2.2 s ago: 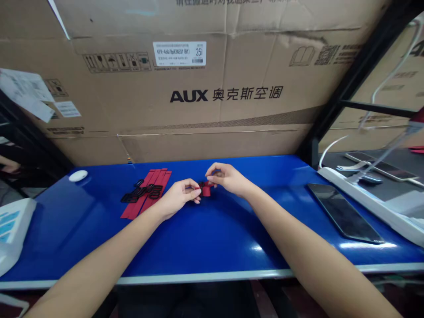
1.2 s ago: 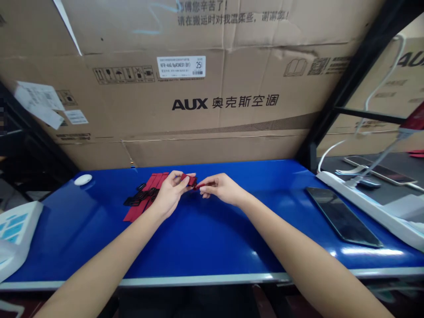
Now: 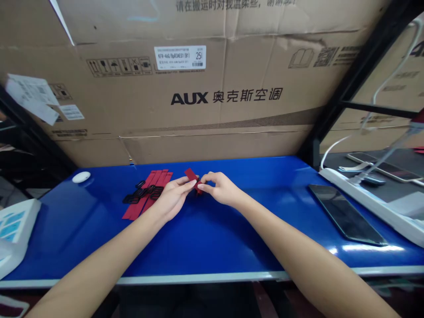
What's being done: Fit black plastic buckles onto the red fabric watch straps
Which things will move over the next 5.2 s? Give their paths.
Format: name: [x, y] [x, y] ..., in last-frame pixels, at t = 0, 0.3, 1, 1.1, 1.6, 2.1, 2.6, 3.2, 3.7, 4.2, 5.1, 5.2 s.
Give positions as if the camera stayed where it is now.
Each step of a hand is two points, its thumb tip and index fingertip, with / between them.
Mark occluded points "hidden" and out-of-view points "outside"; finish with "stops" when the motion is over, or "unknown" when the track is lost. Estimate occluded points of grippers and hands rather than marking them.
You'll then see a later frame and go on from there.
red fabric strap with black buckles: [194, 179] [193, 180] [193, 179] [190, 178] [191, 179] [190, 178] [190, 179] [194, 184] [196, 187] [211, 185] [202, 181] [201, 181]
left hand: [197, 183]/[198, 177] [197, 183]/[198, 177] [196, 182]/[197, 182] [193, 180]/[193, 183] [196, 182]/[194, 181] [194, 181]/[193, 183] [194, 181]/[195, 181] [193, 180]/[193, 180] [191, 189]/[188, 181] [186, 185]/[186, 180] [203, 194]/[209, 184] [203, 195]/[207, 183]
right hand: [199, 186]/[201, 193] [198, 185]/[200, 193] [196, 182]/[198, 188] [194, 183]/[196, 186] [195, 184]/[196, 189] [194, 185]/[195, 188] [195, 185]/[196, 189] [192, 189]/[190, 179] [199, 193]/[195, 184] [223, 179]/[222, 175] [211, 190]/[211, 175] [209, 194]/[212, 174]

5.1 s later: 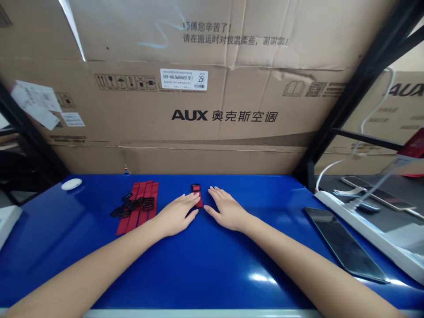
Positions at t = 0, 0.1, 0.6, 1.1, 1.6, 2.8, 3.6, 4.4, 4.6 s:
red fabric strap with black buckles: [197, 196] [197, 197] [196, 196] [196, 196] [196, 196] [231, 182] stops
red fabric strap: [153, 200] [153, 200] [153, 200] [153, 200] [153, 200] [152, 200] [204, 207] [210, 203] [210, 213]
left hand: [197, 211]/[204, 200] [197, 212]/[203, 199] [195, 210]/[187, 192] [193, 212]/[187, 193] [193, 212]/[187, 193] [180, 207]/[164, 200] [194, 216]/[203, 210] [187, 204]/[189, 206] [193, 214]/[200, 211]

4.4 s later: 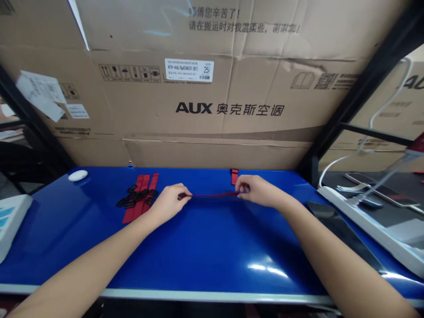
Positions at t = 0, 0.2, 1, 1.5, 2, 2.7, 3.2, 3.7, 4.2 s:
red fabric strap: [213, 195] [213, 204] [221, 209] [226, 209] [227, 205] [222, 203] [220, 203] [227, 208] [213, 202]
black plastic slider buckle: hidden hidden hidden [170, 183] [198, 200] [206, 198] [206, 198] [214, 193] hidden
black plastic loop buckle: hidden hidden hidden hidden hidden hidden hidden [153, 189] [172, 184]
left hand: [190, 196]/[193, 198] [196, 206]/[203, 203] [140, 190]/[139, 190] [179, 186]/[180, 181] [204, 200]/[202, 191] [208, 208]/[209, 198] [210, 208]/[210, 205] [158, 192]/[157, 187] [184, 186]/[182, 182]
right hand: [238, 195]/[237, 192] [216, 212]/[208, 193] [214, 210]/[210, 206] [206, 212]/[208, 215] [206, 198]/[208, 204] [208, 191]/[211, 194] [207, 196]/[209, 195] [216, 194]/[214, 191] [203, 192]/[204, 194]

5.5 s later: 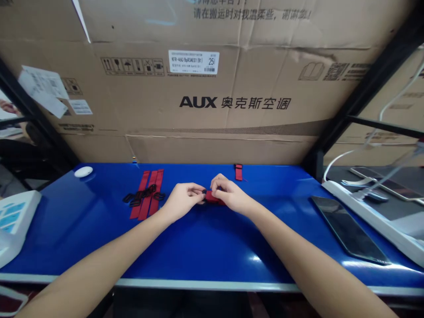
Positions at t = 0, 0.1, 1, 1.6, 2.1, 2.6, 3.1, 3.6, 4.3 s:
red fabric strap: [214, 197] [210, 197] [209, 191] [199, 182] [202, 186] [199, 184] [200, 186] [202, 190] [207, 190]
black plastic slider buckle: hidden hidden [213, 191] [202, 181] [204, 187] [201, 185] [202, 188] [204, 188] [206, 190]
black plastic loop buckle: [203, 193] [204, 194] [201, 190] hidden hidden hidden hidden hidden [217, 193]
left hand: [208, 197]/[206, 191] [206, 196]/[207, 191] [202, 190]/[202, 186] [200, 178]/[195, 177] [205, 183]/[204, 183] [203, 182]/[202, 184] [203, 183]/[201, 183] [205, 186]/[203, 189] [205, 188]/[204, 187]
right hand: [213, 192]/[216, 196] [212, 195]/[215, 196] [216, 192]/[219, 191] [205, 190]/[205, 193] [206, 185]/[210, 192] [202, 187]/[206, 191] [203, 189]/[204, 194] [203, 188]/[205, 196] [202, 195]/[201, 185]

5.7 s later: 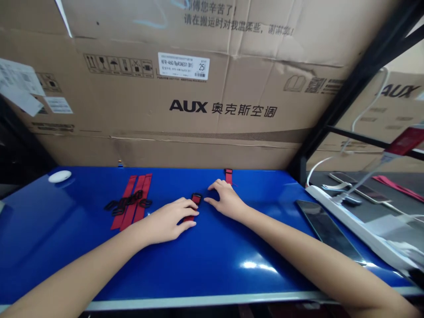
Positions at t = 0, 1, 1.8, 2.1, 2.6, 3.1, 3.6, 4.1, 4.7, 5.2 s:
red fabric strap: [191, 210] [188, 190] [188, 190] [188, 190] [188, 190] [188, 190] [188, 189] [216, 176] [227, 181] [227, 181]
red fabric strap: [142, 199] [142, 199] [142, 199] [142, 199] [142, 199] [142, 199] [140, 195] [159, 194] [189, 201] [201, 209]
black plastic slider buckle: [195, 202] [187, 184] [187, 184] [187, 184] [187, 184] [187, 184] [187, 183] [216, 174] [226, 176] [226, 176]
black plastic loop buckle: [197, 196] [187, 179] [187, 179] [187, 179] [187, 179] [187, 179] [187, 180] [215, 171] [225, 172] [225, 172]
left hand: [195, 222]/[203, 216] [187, 205]/[182, 187] [188, 205]/[181, 187] [187, 205]/[181, 187] [188, 205]/[187, 191] [188, 205]/[182, 188] [175, 195]/[160, 183] [178, 200]/[171, 187] [180, 204]/[193, 189] [169, 186]/[169, 186]
right hand: [206, 199]/[208, 191] [197, 202]/[200, 184] [195, 206]/[200, 185] unknown

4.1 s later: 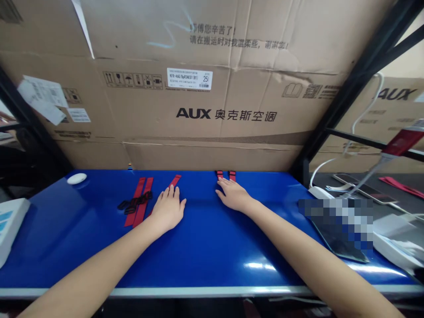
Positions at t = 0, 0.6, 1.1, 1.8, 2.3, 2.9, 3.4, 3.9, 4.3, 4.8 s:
red fabric strap: [220, 178] [230, 182] stops
red fabric strap: [169, 193] [197, 198] [210, 205] [218, 198] [210, 194] [208, 192] [210, 203] [213, 205] [212, 205] [218, 202]
black plastic slider buckle: [220, 176] [229, 178] stops
black plastic loop buckle: [219, 172] [228, 174] stops
black plastic slider buckle: hidden hidden [176, 196] [191, 194] [199, 192] [198, 185] hidden hidden hidden hidden
black plastic loop buckle: hidden hidden hidden hidden hidden hidden [141, 199] [132, 201] [154, 183] [187, 193]
left hand: [185, 200]/[177, 188] [187, 203]/[198, 189] [177, 187]/[176, 187] [193, 193]/[190, 189] [195, 198]/[193, 190] [153, 199]/[146, 195] [142, 204]/[142, 196] [131, 208]/[134, 199] [160, 183]/[158, 180] [190, 189]/[189, 186]
right hand: [217, 190]/[217, 182] [211, 199]/[211, 196] [208, 207]/[205, 198] [199, 194]/[199, 199] [194, 195]/[192, 191] [193, 183]/[197, 186] [187, 199]/[188, 202] [190, 199]/[191, 203] [189, 195]/[190, 199] [196, 193]/[196, 197]

